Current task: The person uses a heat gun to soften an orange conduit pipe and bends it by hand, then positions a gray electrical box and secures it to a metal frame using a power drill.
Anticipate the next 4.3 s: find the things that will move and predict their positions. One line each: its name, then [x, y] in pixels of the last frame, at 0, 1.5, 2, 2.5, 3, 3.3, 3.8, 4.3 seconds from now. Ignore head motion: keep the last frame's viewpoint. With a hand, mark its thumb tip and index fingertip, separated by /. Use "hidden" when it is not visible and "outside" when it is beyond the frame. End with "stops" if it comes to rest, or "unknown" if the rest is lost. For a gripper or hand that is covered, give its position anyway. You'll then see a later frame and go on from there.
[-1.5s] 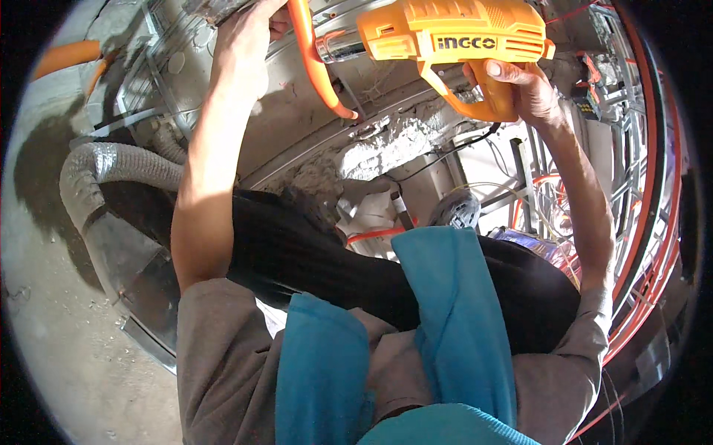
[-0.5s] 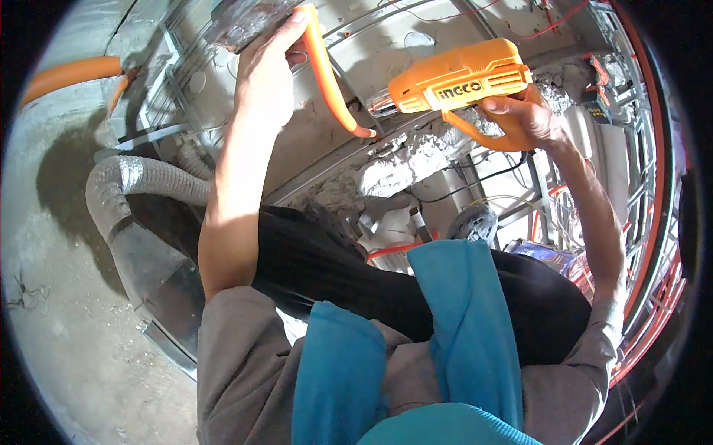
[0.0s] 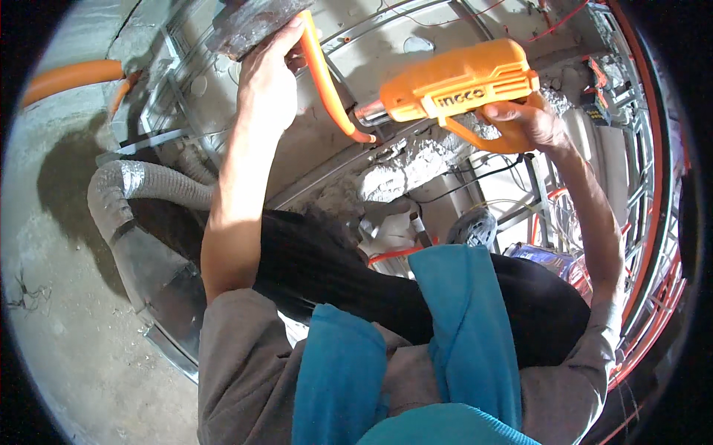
yellow INGCO heat gun: [462, 87] [527, 106] [539, 118] [536, 123] [503, 115] [497, 111] stops
bent orange conduit pipe: [325, 86] [323, 91] [314, 105] [321, 107] [317, 102] [316, 98] [326, 92] [331, 82]
left hand: [299, 34]/[310, 23] [329, 127]/[329, 100] [287, 93]/[319, 83] [302, 105]/[330, 107] [304, 103]/[325, 110] [310, 106]/[331, 114] [290, 85]/[337, 73] [302, 47]/[348, 47]
right hand: [491, 110]/[476, 84] [545, 133]/[529, 129] [543, 146]/[532, 126] [535, 140]/[525, 123] [508, 151]/[517, 114] [502, 153]/[512, 115] [497, 143]/[509, 115] [497, 139]/[508, 114]

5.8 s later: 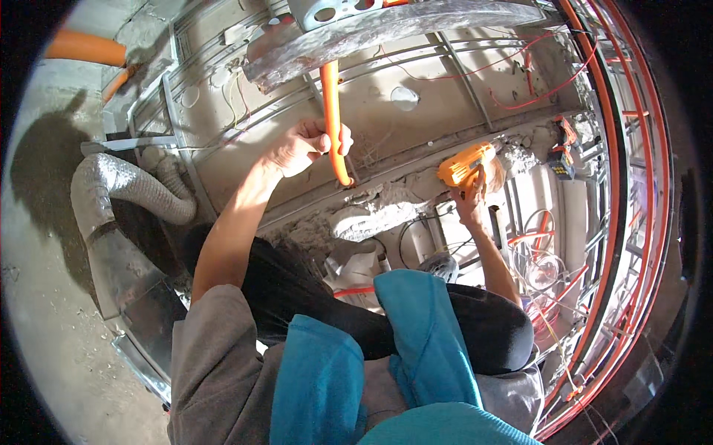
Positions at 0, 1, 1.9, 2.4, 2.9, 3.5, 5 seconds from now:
left hand: [325, 142]/[343, 143] [277, 48]/[306, 31] [294, 39]/[311, 33] [291, 44]/[306, 39] [284, 37]/[312, 32] [309, 73]/[326, 70] [286, 47]/[286, 35]
right hand: [456, 189]/[483, 166] [454, 191]/[485, 166] [461, 186]/[486, 165] [456, 192]/[481, 168] [464, 193]/[483, 166] [456, 198]/[483, 171] [344, 14]/outside

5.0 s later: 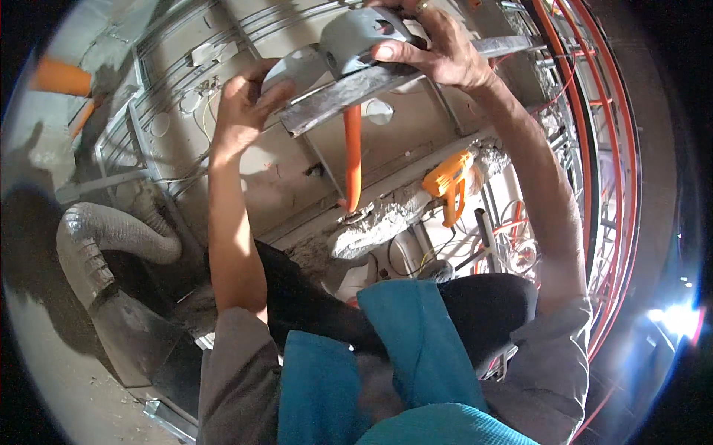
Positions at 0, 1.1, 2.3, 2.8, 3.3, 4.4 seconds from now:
left hand: [295, 82]/[288, 66] [344, 91]/[309, 13] [206, 72]/[237, 86] [238, 84]/[277, 120] [263, 94]/[284, 127] [349, 54]/[307, 55]
right hand: [376, 59]/[373, 5] outside [380, 20]/[370, 22] outside/[414, 9] [411, 22]/[412, 38] [416, 30]/[424, 52]

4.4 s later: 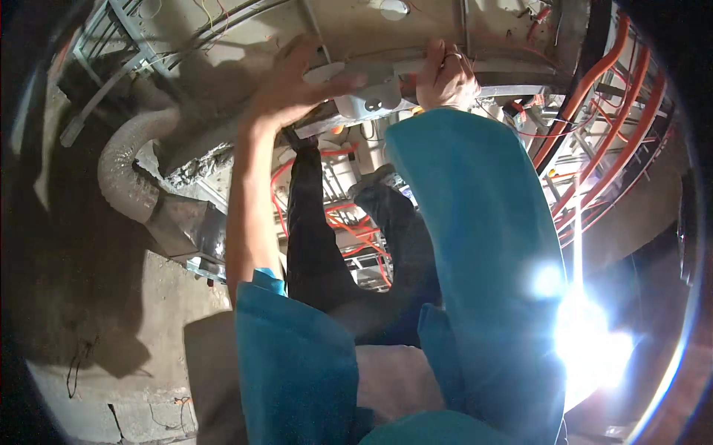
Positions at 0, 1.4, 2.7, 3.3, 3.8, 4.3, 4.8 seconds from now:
left hand: [355, 86]/[324, 39] [342, 125]/[351, 69] [348, 104]/[350, 79] [344, 97]/[337, 69] [339, 100]/[337, 68] [335, 94]/[338, 67] [364, 112]/[355, 77]
right hand: [438, 41]/[436, 53] [438, 40]/[435, 47] [421, 35]/[417, 42] [433, 35]/[426, 40] [439, 42]/[431, 41] [420, 71]/[431, 52] [427, 25]/[436, 25]

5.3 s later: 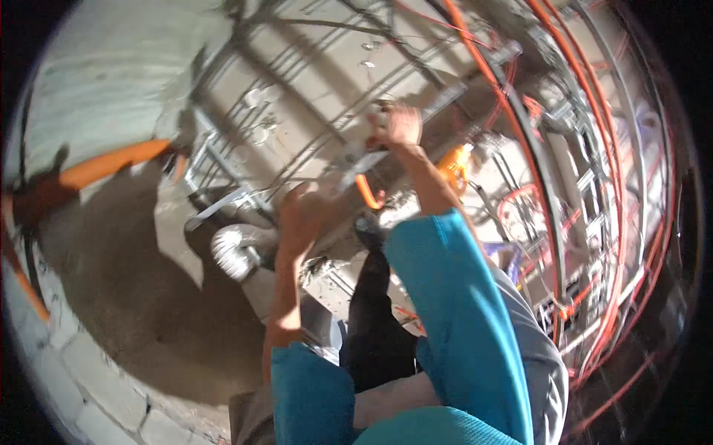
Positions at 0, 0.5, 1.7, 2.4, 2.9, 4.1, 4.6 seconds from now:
orange and black cordless drill: hidden [533, 120] [533, 120] [533, 120] [533, 120] [527, 116] [577, 123]
left hand: [327, 205]/[308, 184] [398, 152]/[376, 121] [416, 129]/[399, 131] [419, 131]/[403, 135] [417, 137]/[399, 143] [401, 140]/[389, 134] [399, 135]/[379, 142]
right hand: [369, 123]/[377, 106] [459, 215]/[459, 207] [555, 169]/[550, 182] [557, 181]/[551, 191] [548, 170]/[542, 178] [515, 131]/[520, 131] [562, 131]/[556, 135]

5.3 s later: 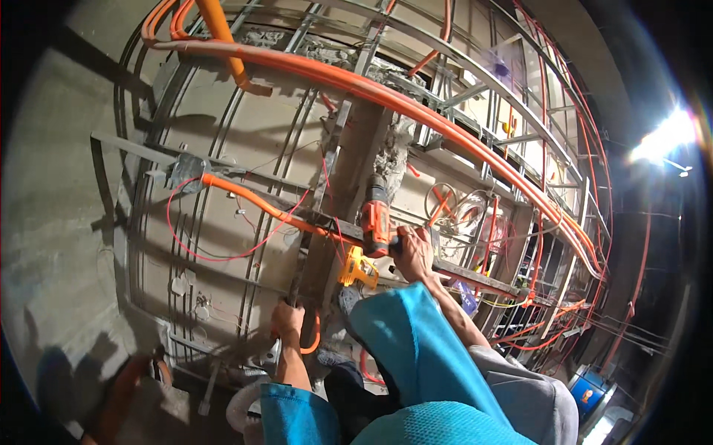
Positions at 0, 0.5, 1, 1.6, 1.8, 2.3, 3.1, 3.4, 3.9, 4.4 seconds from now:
orange and black cordless drill: [377, 226] [364, 213] [304, 298] [301, 265] [302, 265] [290, 288] [224, 319] [206, 298] [208, 296] [207, 291]
left hand: [298, 300]/[289, 304] [305, 293]/[296, 299] [309, 287]/[302, 292] [304, 281]/[303, 280] [299, 286]/[299, 286] [304, 283]/[302, 285] [301, 275]/[302, 274] [305, 276]/[307, 274] [305, 291]/[306, 291] [301, 290]/[301, 290]
right hand: [393, 245]/[398, 234] [384, 233]/[392, 217] [330, 292]/[339, 283] [315, 269]/[327, 259] [321, 273]/[328, 260] [306, 292]/[320, 282] [261, 328]/[249, 298] [238, 313]/[229, 286] [202, 316]/[203, 297] [205, 318]/[204, 304]

